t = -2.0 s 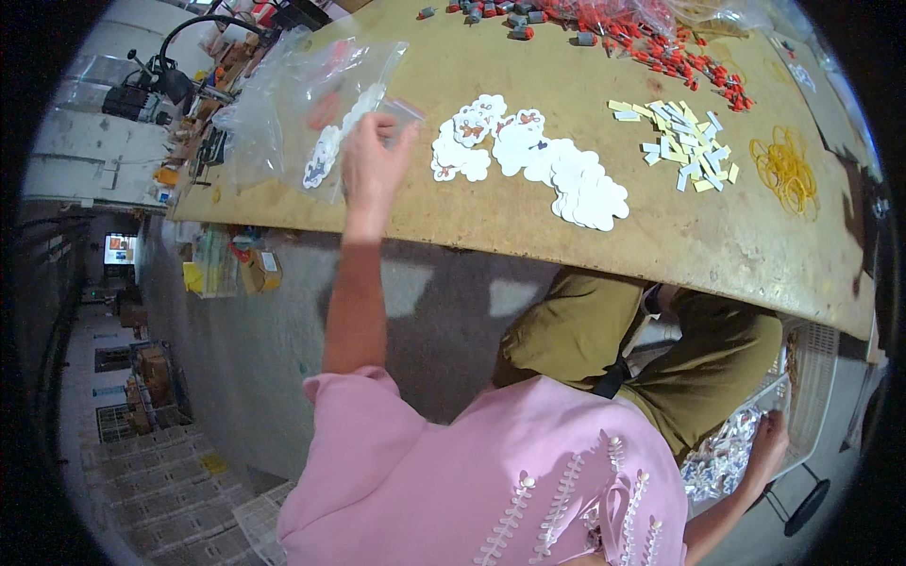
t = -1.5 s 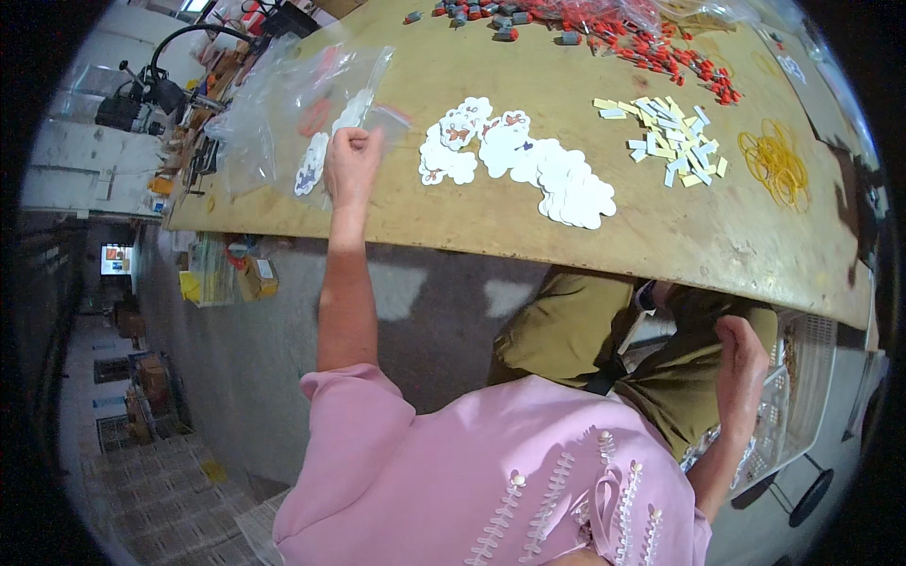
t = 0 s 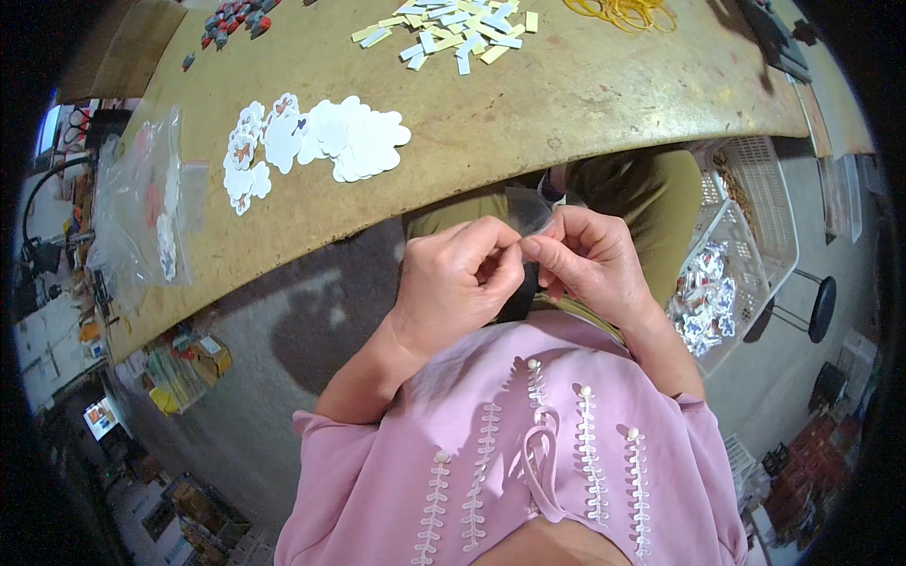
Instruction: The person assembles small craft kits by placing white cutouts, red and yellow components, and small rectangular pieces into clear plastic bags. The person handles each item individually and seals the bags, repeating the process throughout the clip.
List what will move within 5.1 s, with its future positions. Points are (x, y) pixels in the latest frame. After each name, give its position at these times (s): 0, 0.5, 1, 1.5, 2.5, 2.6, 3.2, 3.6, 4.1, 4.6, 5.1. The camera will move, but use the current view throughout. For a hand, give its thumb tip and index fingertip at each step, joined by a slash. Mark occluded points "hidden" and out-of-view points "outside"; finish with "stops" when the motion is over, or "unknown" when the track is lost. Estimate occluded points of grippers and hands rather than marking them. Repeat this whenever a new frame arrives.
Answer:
small clear zip bag: (528, 216) (527, 237) (506, 269) (503, 259) (504, 262) (505, 262) (497, 228) (494, 230) (479, 260) (499, 257) (501, 241)
large white scalloped cutout: hidden hidden hidden hidden (381, 152) (381, 152) (365, 127) (490, 223) (484, 253) (495, 250) (504, 237)
left hand: (509, 245)/(507, 238) (502, 274)/(501, 264) (402, 185)/(389, 146) (389, 164)/(378, 143) (393, 159)/(384, 140) (393, 159)/(385, 140) (350, 132)/(346, 125) (450, 231)/(455, 216) (444, 267)/(463, 251) (482, 260)/(478, 245) (325, 113)/(313, 91)
right hand: (522, 242)/(538, 261) (549, 227)/(549, 231) (541, 292)/(524, 273) (536, 278)/(522, 263) (537, 276)/(521, 263) (537, 276)/(520, 262) (537, 252)/(525, 236) (520, 254)/(504, 237) (505, 280)/(493, 262) (518, 256)/(513, 244) (533, 253)/(521, 239)

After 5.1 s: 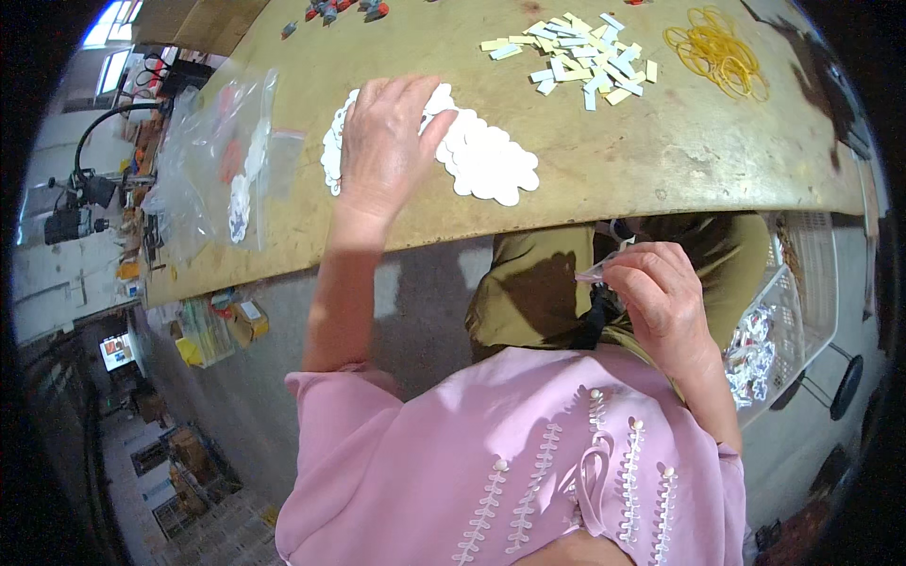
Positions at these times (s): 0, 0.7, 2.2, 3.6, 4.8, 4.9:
small clear zip bag: (595, 273) (609, 254) (594, 270) (635, 256) (611, 300) (617, 300)
large white scalloped cutout: (599, 270) (608, 255) hidden (631, 259) hidden hidden
small white printed cutout: hidden (414, 104) (593, 267) hidden hidden hidden
red and gray component: hidden hidden hidden (437, 1) (609, 288) (614, 287)
left hand: (443, 113)/(434, 89) (414, 89)/(419, 76) (578, 271)/(577, 260) (456, 5)/outside (609, 303)/(622, 269) (605, 299)/(620, 272)
right hand: (620, 290)/(614, 275) (628, 283)/(625, 265) (614, 270)/(615, 259) (650, 286)/(651, 270) (606, 327)/(613, 303) (605, 327)/(612, 303)

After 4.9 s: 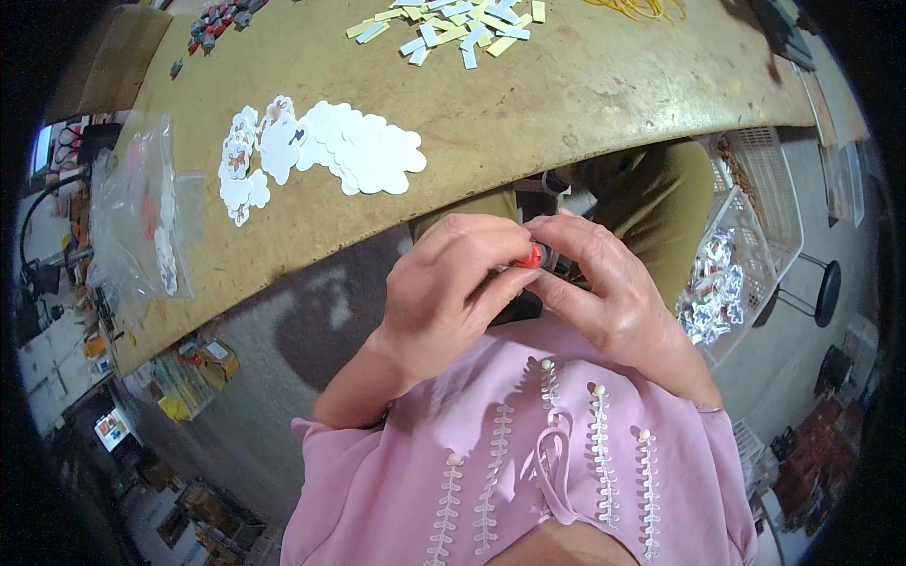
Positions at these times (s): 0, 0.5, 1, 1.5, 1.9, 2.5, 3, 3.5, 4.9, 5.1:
small clear zip bag: (545, 266) (535, 265) (546, 245) (545, 243) (549, 235) (554, 223) (552, 231) (553, 241) (598, 337) (578, 320)
large white scalloped cutout: hidden hidden hidden hidden hidden hidden hidden hidden (601, 342) (577, 320)
small white printed cutout: hidden hidden hidden hidden hidden hidden hidden hidden (599, 354) (569, 331)
red and gray component: (534, 256) (534, 269) hidden hidden hidden (558, 208) hidden hidden (601, 303) (578, 282)
small yellow and white rectangular piece: hidden (417, 51) (395, 50) (403, 45) (400, 44) (453, 162) (530, 241) hidden (583, 305) (559, 289)
left hand: (529, 270)/(535, 239) (414, 82)/(407, 70) (391, 55)/(385, 57) (401, 49)/(397, 47) (395, 54)/(389, 48) (473, 174)/(464, 155) (511, 250)/(518, 226) (405, 10)/outside (547, 248)/(547, 292) (554, 250)/(575, 271)
right hand: (539, 298)/(540, 271) (564, 291)/(548, 268) (577, 269)/(560, 251) (574, 266)/(555, 247) (577, 260)/(564, 241) (577, 272)/(570, 245) (571, 283)/(567, 255) (580, 282)/(571, 248) (622, 374)/(618, 390) (602, 365)/(594, 372)

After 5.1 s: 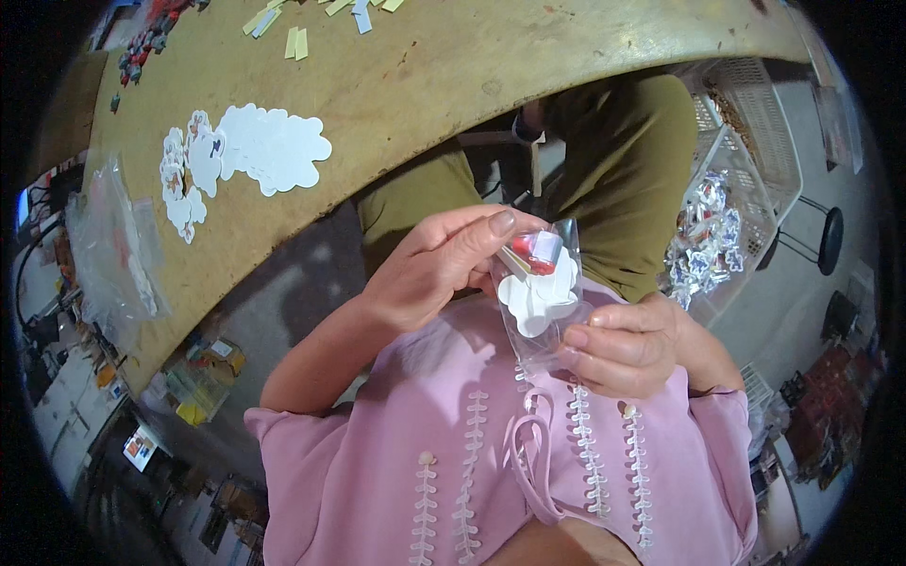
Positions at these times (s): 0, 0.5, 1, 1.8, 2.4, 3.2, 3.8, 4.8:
small clear zip bag: (541, 294) (539, 256) (577, 219) (597, 194) (561, 168) (527, 194) (504, 197) (526, 199)
large white scalloped cutout: (539, 294) (542, 252) (577, 217) hidden hidden hidden hidden hidden
small white printed cutout: (531, 307) (545, 273) hidden hidden hidden hidden hidden hidden
red and gray component: (537, 250) (535, 213) (580, 176) hidden hidden hidden (498, 189) hidden
small yellow and white rectangular piece: (512, 262) (510, 233) hidden hidden hidden hidden hidden hidden
yellow rubber band: hidden hidden hidden outside (582, 217) (530, 196) hidden (524, 211)
left hand: (502, 217)/(537, 235) (504, 233)/(533, 200) (548, 185)/(558, 182) outside (531, 193)/(564, 175) (499, 237)/(515, 166) (509, 237)/(512, 209) (482, 205)/(491, 201)
right hand: (573, 343)/(562, 353) (574, 312)/(574, 310) (610, 280)/(609, 273) (618, 227)/(625, 209) (566, 216)/(569, 197) (555, 228)/(555, 211) (533, 238)/(531, 223) (567, 186)/(561, 169)

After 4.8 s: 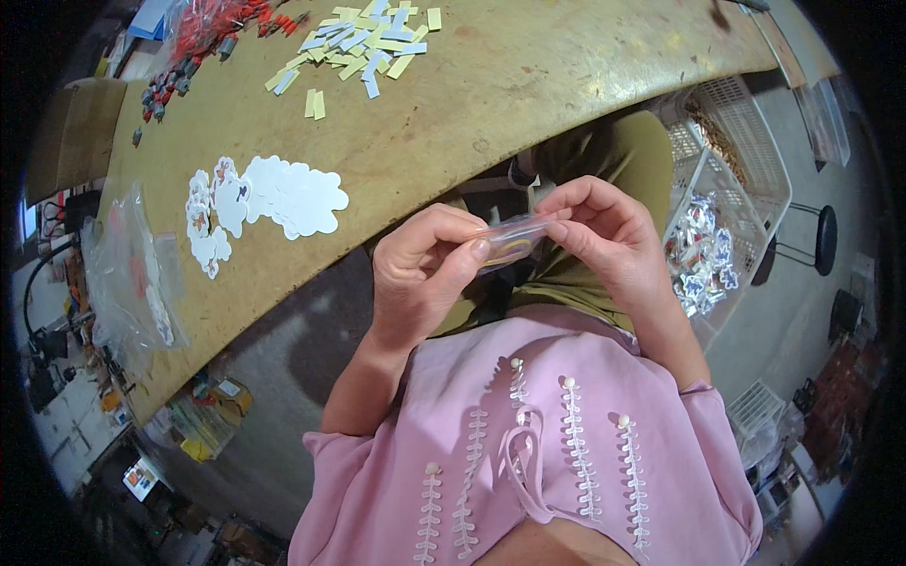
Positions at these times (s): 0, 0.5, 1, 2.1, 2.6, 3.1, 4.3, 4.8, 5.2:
small clear zip bag: (514, 239) (502, 250) (521, 258) (552, 231) hidden hidden hidden hidden hidden
large white scalloped cutout: hidden hidden (523, 244) (552, 220) hidden hidden hidden hidden hidden
red and gray component: hidden hidden (533, 222) (578, 205) hidden hidden hidden hidden hidden
small yellow and white rectangular piece: hidden hidden (504, 253) (554, 255) hidden hidden hidden hidden hidden
yellow rubber band: (512, 250) (518, 260) (523, 267) (540, 231) hidden hidden hidden hidden hidden
small clear zip bag: hidden hidden hidden hidden hidden (229, 249) (433, 264) (486, 221) (495, 220)
left hand: (476, 247)/(483, 243) (512, 239)/(503, 232) (481, 228)/(498, 221) (491, 238)/(497, 206) (499, 247)/(508, 227) (230, 234)/(233, 233) (408, 283)/(408, 271) (488, 263)/(487, 256) (489, 269)/(488, 258)
right hand: (548, 225)/(542, 211) (532, 235)/(529, 226) (560, 287)/(554, 284) (591, 206)/(566, 191) (748, 208)/(751, 190) (699, 163)/(697, 147) (474, 257)/(478, 267) (495, 245)/(516, 259) (511, 230)/(521, 249)

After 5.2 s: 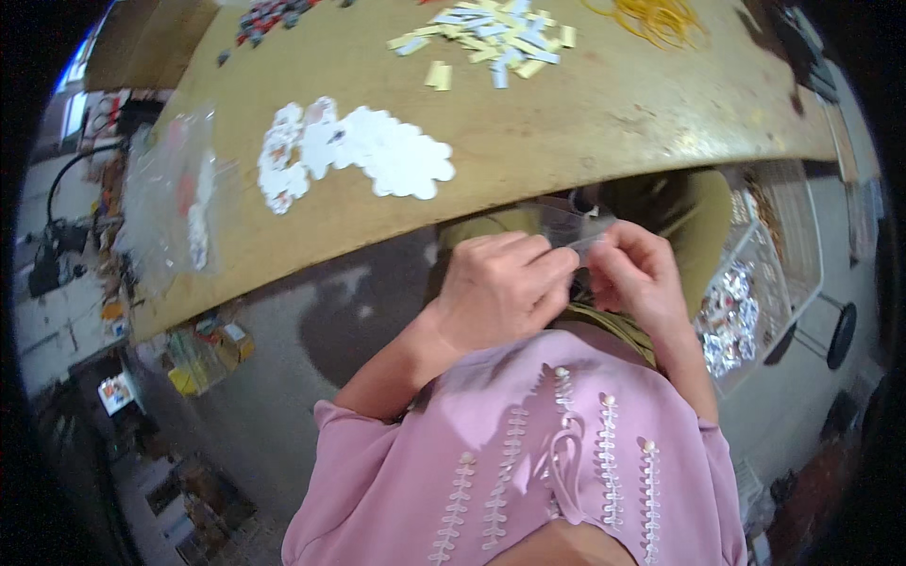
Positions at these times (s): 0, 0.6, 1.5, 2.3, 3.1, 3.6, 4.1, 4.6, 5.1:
small clear zip bag: (575, 232) (541, 281) (540, 263) (522, 261) (519, 269) (516, 264) (520, 289) (538, 258) (546, 254)
large white scalloped cutout: hidden (431, 165) (426, 197) (513, 259) (517, 268) (519, 262) (518, 288) (536, 262) (543, 256)
left hand: (559, 275)/(563, 264) (442, 221)/(420, 157) (407, 210)/(419, 192) (486, 265)/(497, 253) (486, 278)/(489, 268) (501, 268)/(503, 254) (500, 292)/(498, 279) (292, 159)/(280, 152) (289, 151)/(280, 156)
right hand: (586, 245)/(590, 265) (577, 298)/(563, 282) (571, 288)/(560, 270) (546, 283)/(534, 264) (545, 288)/(531, 268) (545, 287)/(529, 270) (546, 282)/(539, 271) (565, 273)/(554, 264) (564, 270)/(558, 264)

